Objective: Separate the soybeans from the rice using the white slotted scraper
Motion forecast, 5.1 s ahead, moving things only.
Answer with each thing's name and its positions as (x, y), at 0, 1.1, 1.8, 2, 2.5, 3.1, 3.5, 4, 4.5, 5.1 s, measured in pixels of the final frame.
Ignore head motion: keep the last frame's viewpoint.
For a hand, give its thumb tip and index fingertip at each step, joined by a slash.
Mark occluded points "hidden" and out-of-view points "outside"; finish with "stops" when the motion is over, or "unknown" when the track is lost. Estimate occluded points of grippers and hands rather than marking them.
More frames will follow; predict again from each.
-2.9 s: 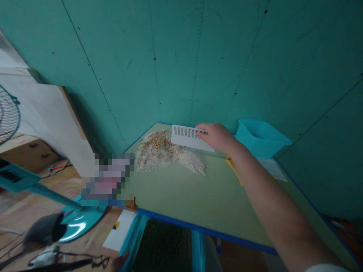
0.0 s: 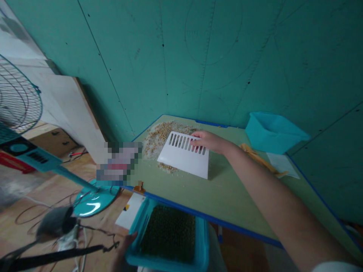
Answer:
white slotted scraper: (185, 155) (176, 170) (176, 174) (176, 175) (176, 187) (148, 168) (147, 174) (174, 160) (168, 176) (171, 164)
teal plastic basket of beans: (169, 235) (166, 234) (163, 231) (161, 229) (171, 237) (151, 226) (149, 227) (158, 230) stops
left hand: (135, 230)/(129, 228) (137, 230)/(135, 226) (133, 231)/(133, 224) (129, 228)/(130, 225) (139, 226)/(140, 214) (118, 231)/(122, 225) (117, 230)/(115, 229) (127, 229)/(127, 227) (129, 228)/(133, 218) (131, 230)/(134, 222)
right hand: (190, 144)/(190, 144) (180, 156)/(180, 156) (180, 160)/(180, 161) (180, 162)/(180, 162) (179, 173)/(178, 170) (161, 167)/(154, 164) (162, 171)/(155, 168) (181, 149)/(180, 150) (174, 159)/(173, 160) (176, 151)/(176, 154)

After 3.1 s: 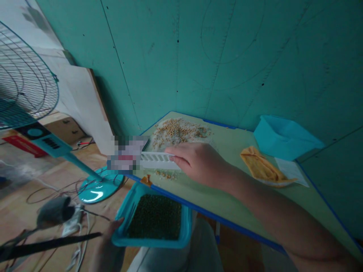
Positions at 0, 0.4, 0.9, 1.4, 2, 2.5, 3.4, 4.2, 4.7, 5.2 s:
white slotted scraper: (159, 160) (159, 165) (182, 155) (176, 170) (179, 159) (185, 152) (180, 164) (179, 165) (177, 168) (175, 171)
teal plastic basket of beans: (155, 217) (153, 217) (162, 221) (163, 222) stops
left hand: (124, 217)/(128, 212) (124, 217)/(122, 216) (132, 217)/(133, 215) (135, 216)/(138, 208) (136, 219)/(139, 211) (137, 219)/(142, 211) stops
right hand: (172, 160)/(164, 157) (173, 164)/(165, 161) (190, 145)/(188, 146) (183, 154)/(182, 155) (185, 147)/(185, 150) (193, 140)/(192, 141) (187, 149)/(186, 150) (186, 151)/(185, 152) (184, 153)/(184, 154) (182, 156)/(182, 156)

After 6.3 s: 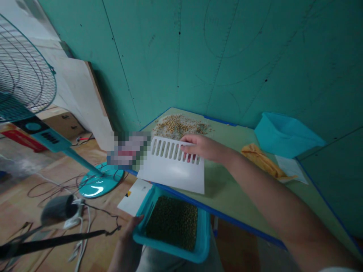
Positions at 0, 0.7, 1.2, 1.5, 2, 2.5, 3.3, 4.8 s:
white slotted scraper: (174, 165) (187, 145) (195, 124) (188, 130) (190, 131) (205, 137) (195, 142) (201, 147)
right hand: (181, 150)/(181, 151) (195, 134)/(194, 136) (205, 122)/(201, 119) (198, 130)/(193, 127) (199, 127)/(195, 124) (213, 127)/(213, 129) (202, 131)/(203, 133) (207, 134)/(207, 133)

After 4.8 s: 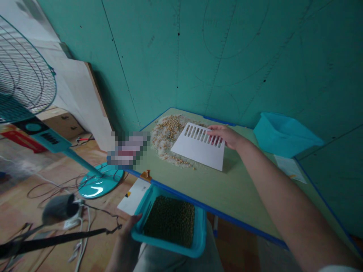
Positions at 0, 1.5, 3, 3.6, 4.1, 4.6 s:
white slotted scraper: (200, 147) (188, 162) (191, 158) (191, 160) (188, 164) (188, 161)
left hand: (144, 212)/(147, 202) (143, 213)/(147, 203) (146, 213)/(150, 206) stops
right hand: (206, 134)/(206, 133) (192, 148)/(191, 147) (197, 145)/(196, 144) (196, 147)/(195, 147) (193, 149)/(193, 150) (193, 148)/(192, 147)

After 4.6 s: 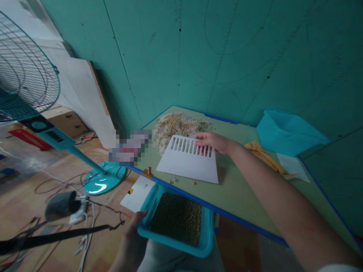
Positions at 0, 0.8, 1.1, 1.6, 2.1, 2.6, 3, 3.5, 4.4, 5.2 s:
white slotted scraper: (189, 159) (190, 158) (189, 161) (185, 171) (187, 138) (183, 163) (192, 137) (200, 139) (206, 140) (209, 146)
left hand: (147, 210)/(152, 204) (147, 210)/(150, 200) (147, 211)/(150, 200) (146, 210)/(152, 202) (146, 209)/(151, 199) (146, 209)/(151, 199) (146, 210)/(150, 200) (146, 211)/(153, 206) (148, 210)/(153, 200) (149, 208)/(150, 197)
right hand: (194, 145)/(193, 145) (195, 145)/(194, 144) (192, 148)/(192, 147) (189, 157)/(190, 156) (198, 131)/(198, 130) (188, 151)/(188, 150) (203, 132)/(201, 131) (208, 131)/(205, 130) (213, 131)/(211, 132) (213, 136)/(212, 137)

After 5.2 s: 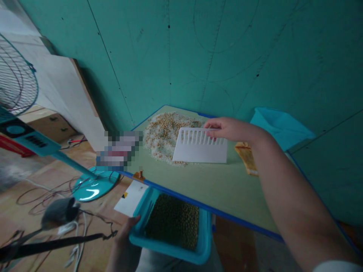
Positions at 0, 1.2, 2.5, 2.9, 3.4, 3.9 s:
white slotted scraper: (201, 146) (195, 153) (189, 159) (188, 161) (188, 162) (193, 157)
left hand: (142, 214)/(143, 202) (142, 216)/(144, 202) (142, 217)/(145, 201) (143, 216)/(145, 201) (142, 216)/(145, 203) (139, 215)/(141, 209)
right hand: (206, 135)/(204, 137) (201, 140)/(201, 139) (194, 146)/(195, 145) (193, 147)/(194, 146) (194, 149)/(194, 148) (198, 145)/(198, 143)

